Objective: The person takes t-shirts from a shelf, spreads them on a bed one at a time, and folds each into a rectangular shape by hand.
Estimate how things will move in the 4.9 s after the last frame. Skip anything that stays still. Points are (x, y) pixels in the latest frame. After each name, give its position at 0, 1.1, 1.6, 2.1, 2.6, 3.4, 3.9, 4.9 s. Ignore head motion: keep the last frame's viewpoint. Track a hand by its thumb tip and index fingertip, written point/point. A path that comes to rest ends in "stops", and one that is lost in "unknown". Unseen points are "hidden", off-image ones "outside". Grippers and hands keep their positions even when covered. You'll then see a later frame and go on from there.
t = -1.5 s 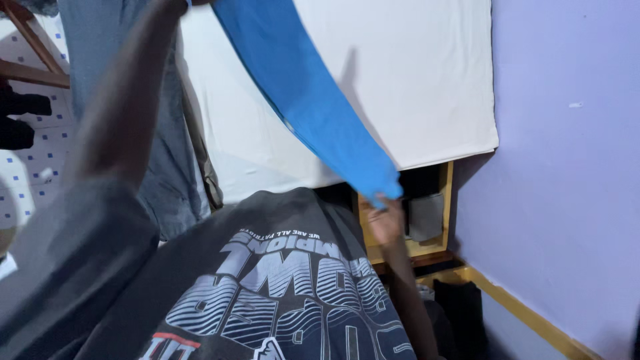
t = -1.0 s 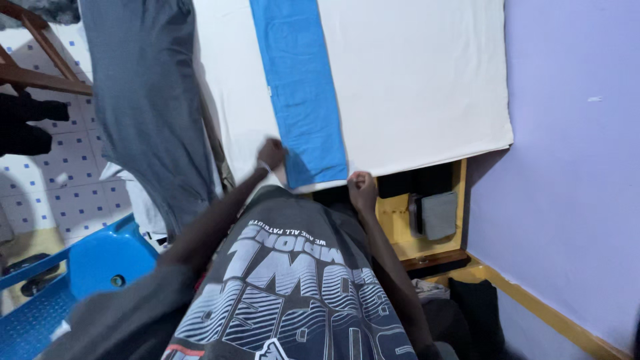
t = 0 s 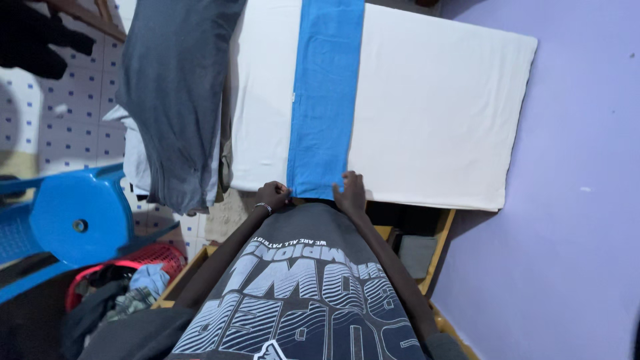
blue t-shirt: (326, 95) (312, 102) (313, 114) (325, 149) (397, 56) (342, 128) (356, 118) (403, 57)
left hand: (290, 190)/(285, 195) (293, 169)/(286, 172) (256, 146)/(269, 142) (187, 132)/(201, 120) outside (244, 180)/(231, 159) (260, 175)/(255, 156) (239, 18)/(242, 6)
right hand: (333, 186)/(344, 177) (349, 168)/(342, 163) (371, 163)/(361, 160) (451, 201)/(440, 186) outside/(634, 116) (430, 212)/(421, 212) (455, 214)/(449, 206) (621, 136)/(610, 112)

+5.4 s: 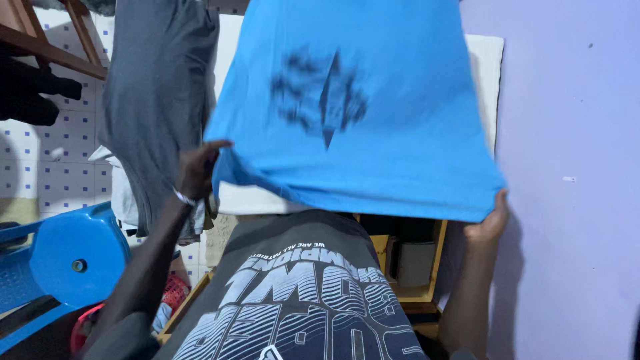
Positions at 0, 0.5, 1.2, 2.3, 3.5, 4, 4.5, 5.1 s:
blue t-shirt: (355, 110) (335, 142) (317, 110) (313, 92) (271, 158) (125, 160) (154, 119) (150, 114)
left hand: (224, 157)/(228, 144) (238, 206)/(244, 196) (211, 60)/(201, 55) (201, 89)/(193, 84) (117, 188)/(130, 164) outside (159, 232)/(161, 233) (177, 215)/(170, 197)
right hand: (504, 192)/(489, 184) (450, 212)/(443, 206) (469, 109)/(460, 105) (447, 129)/(449, 123) (436, 139)/(419, 123) outside (187, 51)/(190, 43) (168, 191)/(156, 173)

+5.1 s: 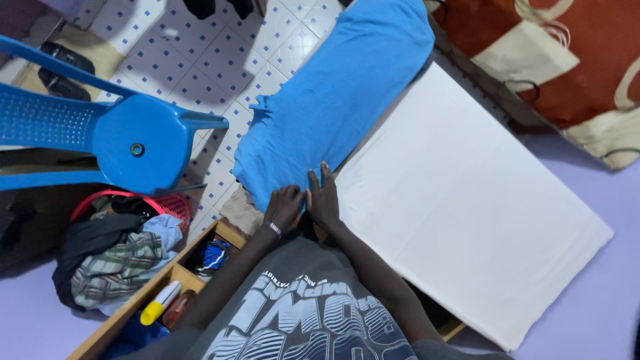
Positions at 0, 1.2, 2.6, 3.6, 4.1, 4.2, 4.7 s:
blue t-shirt: (330, 105) (294, 100) stops
black t-shirt: hidden (424, 311) (430, 305) (426, 315) outside outside outside
left hand: (297, 210)/(303, 192) (376, 284)/(380, 278) (409, 286)/(403, 281) (400, 297)/(395, 295) (399, 347)/(393, 341) (395, 346)/(392, 341) (362, 311)/(364, 309)
right hand: (307, 188)/(311, 168) (379, 327)/(381, 325) (397, 307)/(399, 307) (400, 315)/(397, 305) outside outside outside/(375, 342)

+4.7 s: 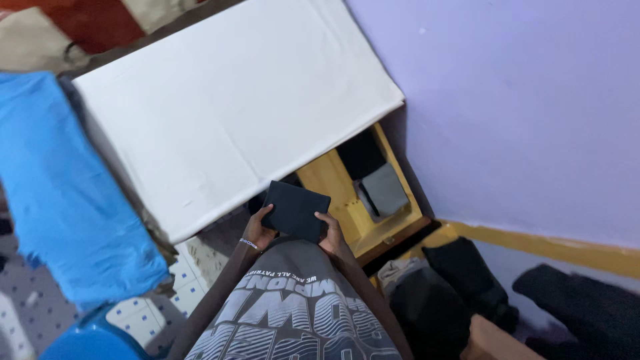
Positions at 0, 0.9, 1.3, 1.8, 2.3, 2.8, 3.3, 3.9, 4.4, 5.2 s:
black t-shirt: (296, 211) (184, 160) (169, 128) (182, 131) (163, 134) (175, 143) (191, 144) (190, 144) (217, 138) (212, 141)
left hand: (271, 206)/(278, 203) (189, 182)/(183, 166) (184, 163)/(188, 158) (194, 158)/(192, 157) (194, 156)/(185, 149) (198, 165)/(189, 148) (195, 171)/(178, 157) (185, 165)/(180, 164) (185, 165)/(183, 168) (182, 169)/(181, 164)
right hand: (318, 215)/(311, 207) (210, 158)/(213, 152) (194, 129)/(207, 109) (216, 148)/(227, 133) (168, 156)/(182, 136) (200, 133)/(202, 128) (235, 128)/(239, 119) (215, 150)/(216, 123) (276, 120)/(276, 111) (269, 126)/(282, 111)

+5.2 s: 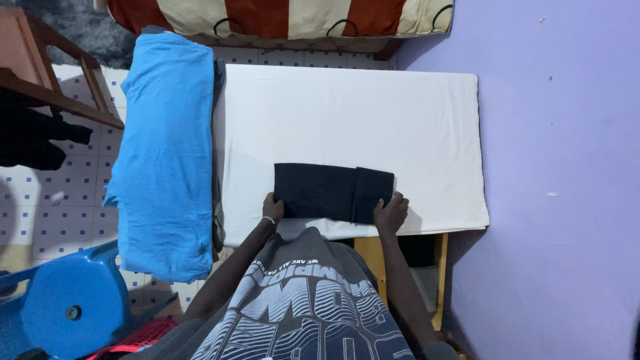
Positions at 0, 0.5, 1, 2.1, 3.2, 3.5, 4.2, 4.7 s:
black t-shirt: (333, 193) (331, 195) (352, 199) (353, 187) (328, 134) (326, 135) (323, 146) (323, 151)
left hand: (282, 197)/(280, 191) (280, 201)/(283, 189) (285, 199)/(283, 192) (301, 117)/(311, 120) (298, 208)/(296, 203) (302, 212)/(298, 209) (286, 203)/(280, 204) (301, 193)/(302, 193)
right hand: (377, 198)/(394, 192) (370, 200)/(378, 190) (420, 217)/(424, 219) (424, 247)/(424, 230) (294, 203)/(304, 190) (302, 203)/(304, 197) (350, 203)/(343, 193) (371, 202)/(363, 191)

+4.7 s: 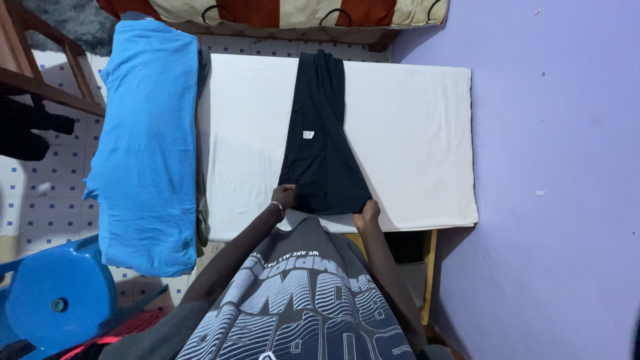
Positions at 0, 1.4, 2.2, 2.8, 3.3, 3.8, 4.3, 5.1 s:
black t-shirt: (321, 142) (321, 170) (333, 141) (328, 140) (333, 139) (332, 138) (323, 172) (322, 203)
left hand: (298, 184)/(299, 184) (231, 172)/(244, 168) (219, 177)/(211, 172) (283, 207)/(283, 201) (287, 205)/(283, 197) (247, 185)/(251, 179) (229, 220)/(235, 214) (233, 210)/(234, 206)
right hand: (368, 194)/(361, 183) (400, 203)/(393, 199) (447, 203)/(445, 196) (330, 214)/(334, 203) (369, 212)/(370, 200) (407, 215)/(403, 212) (403, 249)/(395, 232) (407, 232)/(400, 223)

